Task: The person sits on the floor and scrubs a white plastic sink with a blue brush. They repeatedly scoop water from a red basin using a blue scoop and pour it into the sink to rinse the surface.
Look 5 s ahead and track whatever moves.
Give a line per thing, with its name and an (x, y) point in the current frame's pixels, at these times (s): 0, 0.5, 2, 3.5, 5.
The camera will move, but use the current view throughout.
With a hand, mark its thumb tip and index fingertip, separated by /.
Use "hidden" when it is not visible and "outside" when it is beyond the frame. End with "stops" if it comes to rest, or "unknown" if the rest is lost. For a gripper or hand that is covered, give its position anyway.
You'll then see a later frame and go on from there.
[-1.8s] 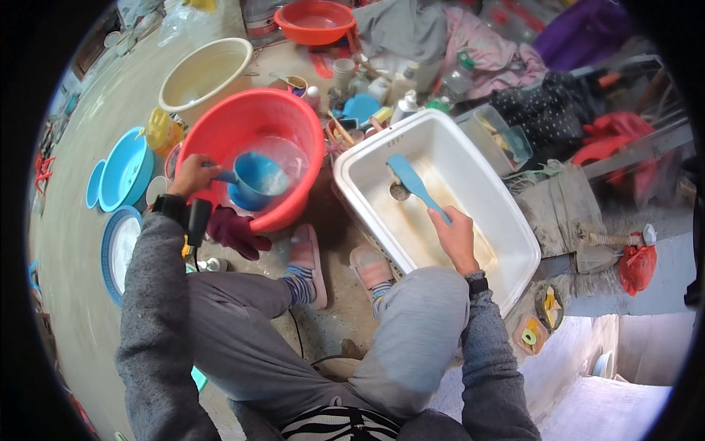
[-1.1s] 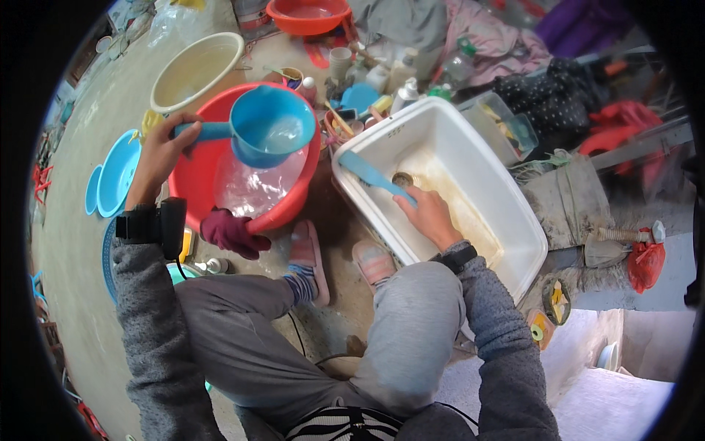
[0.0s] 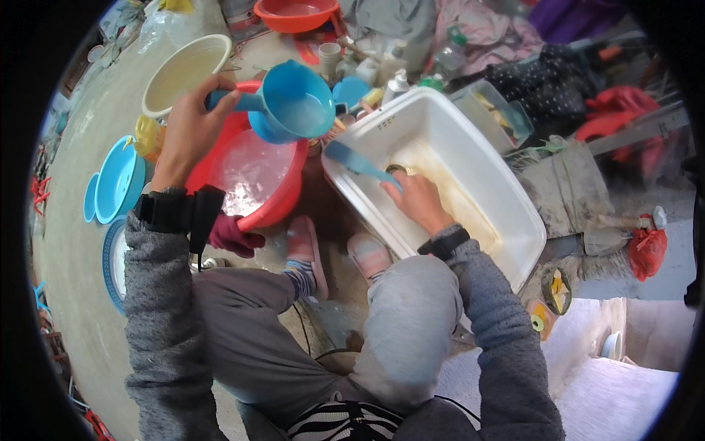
blue plastic water scoop: (294, 103) (307, 101) (350, 102) (377, 97) (408, 111)
blue scrub brush: (359, 163) (361, 162) (387, 142) (438, 112) (534, 264)
left hand: (235, 96)/(229, 92) (251, 94)/(245, 89) (302, 89)/(294, 81) (323, 82)/(317, 83) (356, 80)/(349, 79)
right hand: (389, 181)/(398, 181) (389, 181)/(400, 182) (396, 172)/(405, 175) (444, 138)/(447, 134) (523, 279)/(536, 270)

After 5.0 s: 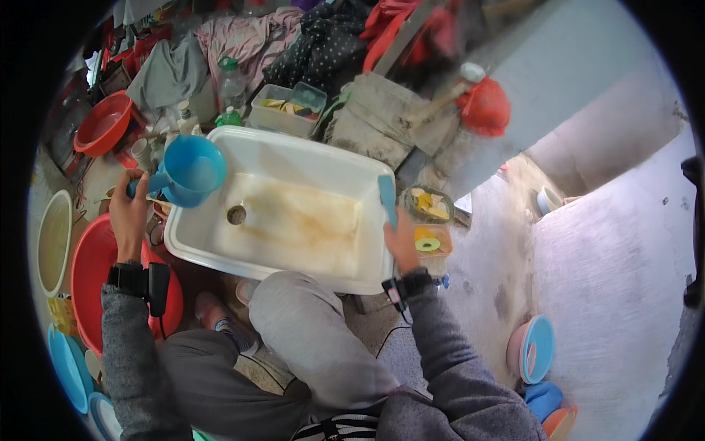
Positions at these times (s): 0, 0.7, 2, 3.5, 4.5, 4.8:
blue plastic water scoop: (192, 170) (215, 166) (242, 180) (287, 193) (255, 194) (212, 199)
blue scrub brush: (389, 201) (387, 273) (379, 287) (373, 273) (314, 276) (354, 281)
left hand: (143, 178)/(141, 178) (164, 166)/(161, 164) (184, 164)/(183, 164) (244, 168)/(240, 168) (199, 179)/(198, 178) (158, 193)/(157, 193)
right hand: (388, 219)/(396, 204) (404, 310)/(402, 288) (397, 322)/(397, 300) (398, 287)/(393, 280) (350, 311)/(345, 292) (384, 311)/(378, 294)

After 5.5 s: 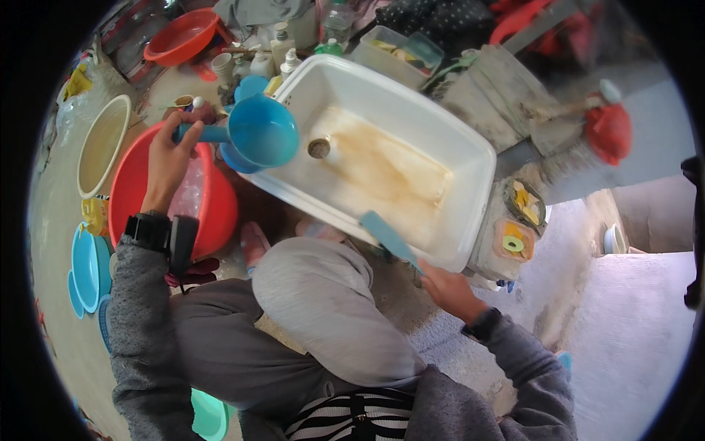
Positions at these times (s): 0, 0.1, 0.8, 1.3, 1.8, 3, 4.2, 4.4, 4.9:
blue plastic water scoop: (260, 133) (261, 134) (255, 127) (256, 115) (250, 109) (239, 105) (209, 103) (212, 105) (236, 102)
blue scrub brush: (390, 239) (406, 248) (388, 243) (338, 214) (302, 191) (256, 160) (281, 109) (271, 138) (275, 135)
left hand: (199, 124)/(197, 123) (199, 124)/(197, 123) (192, 119)/(191, 118) (193, 107)/(193, 108) (188, 106)/(186, 108) (183, 106)/(179, 109) (152, 121)/(151, 123) (156, 120)/(154, 122) (180, 107)/(178, 109)
right hand: (419, 278)/(416, 255) (431, 287)/(430, 266) (419, 286)/(414, 266) (379, 252)/(372, 231) (346, 222)/(340, 206) (292, 179)/(285, 168) (297, 148)/(291, 136) (297, 152)/(293, 140) (306, 151)/(302, 139)

